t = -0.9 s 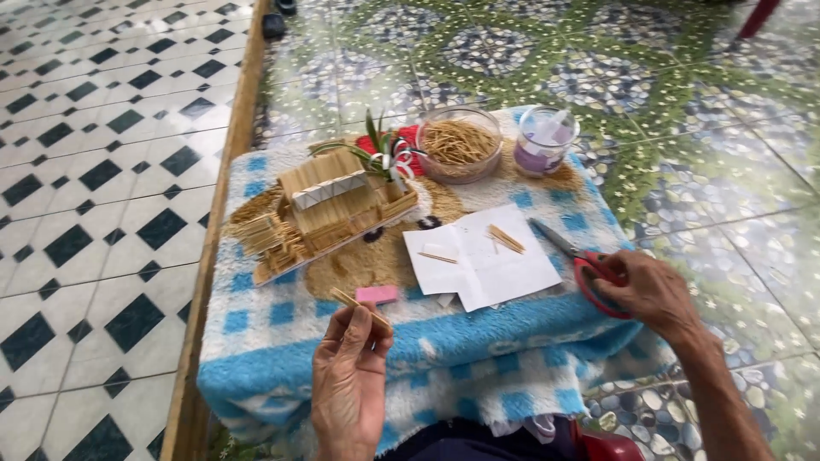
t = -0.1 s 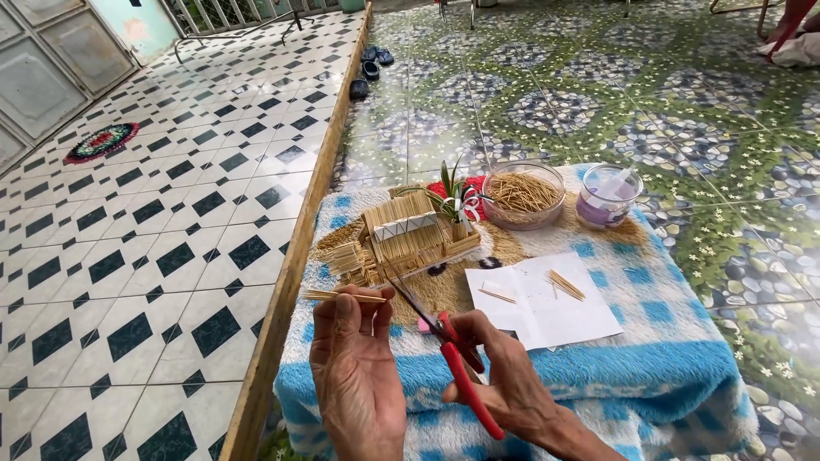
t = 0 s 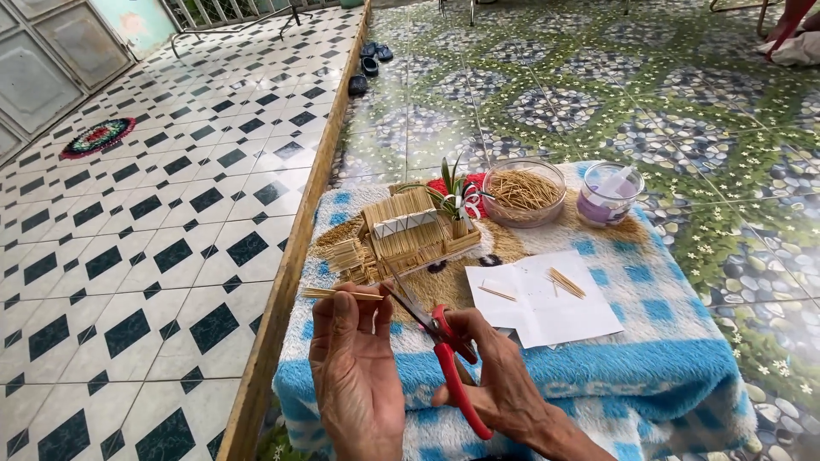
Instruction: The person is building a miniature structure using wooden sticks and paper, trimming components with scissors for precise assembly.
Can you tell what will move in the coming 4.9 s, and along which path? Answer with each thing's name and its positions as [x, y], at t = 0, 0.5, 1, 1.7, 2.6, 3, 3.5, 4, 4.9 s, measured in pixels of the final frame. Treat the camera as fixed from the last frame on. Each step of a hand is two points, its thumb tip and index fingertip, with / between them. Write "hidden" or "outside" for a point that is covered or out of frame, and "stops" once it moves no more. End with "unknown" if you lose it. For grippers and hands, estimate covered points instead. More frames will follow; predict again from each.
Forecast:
red-handled scissors: [439, 339] [427, 330] [439, 331] [494, 305] [505, 338] [505, 340] [508, 342] [520, 339] [659, 297]
small bunch of wooden sticks: [343, 295] [352, 292] [364, 299] [397, 324] [422, 352] [424, 356] [428, 359] [432, 356] hidden
left hand: [344, 306]/[339, 297] [359, 304]/[352, 298] [373, 311]/[372, 299] [407, 327]/[409, 325] [438, 365]/[440, 347] [436, 369]/[436, 351] [439, 370]/[442, 349] [438, 368]/[440, 362] [521, 388]/[511, 387]
right hand: [427, 400]/[443, 331] [407, 381]/[431, 325] [418, 371]/[444, 328] [482, 354]/[500, 302] [508, 386]/[510, 330] [508, 382]/[510, 329] [512, 367]/[511, 333] [514, 379]/[532, 342] [551, 362]/[547, 347]

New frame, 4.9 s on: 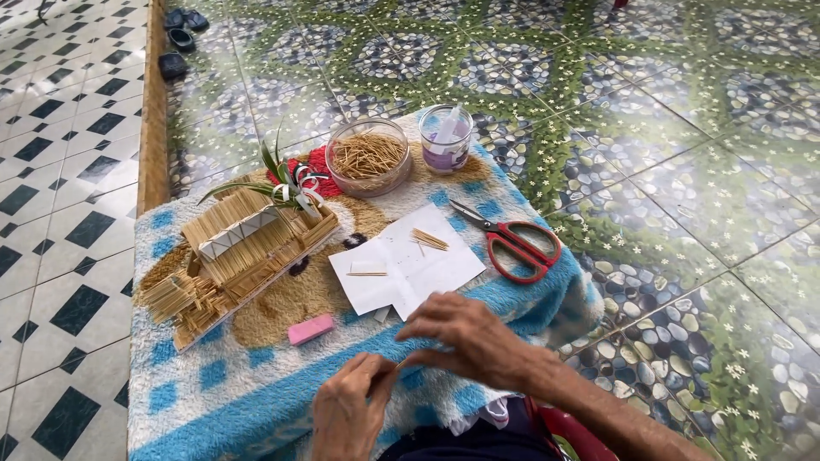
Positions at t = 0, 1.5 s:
left hand: [400, 372]/[391, 374] [489, 331]/[486, 315]
right hand: [412, 342]/[407, 326] [423, 209]/[424, 209]

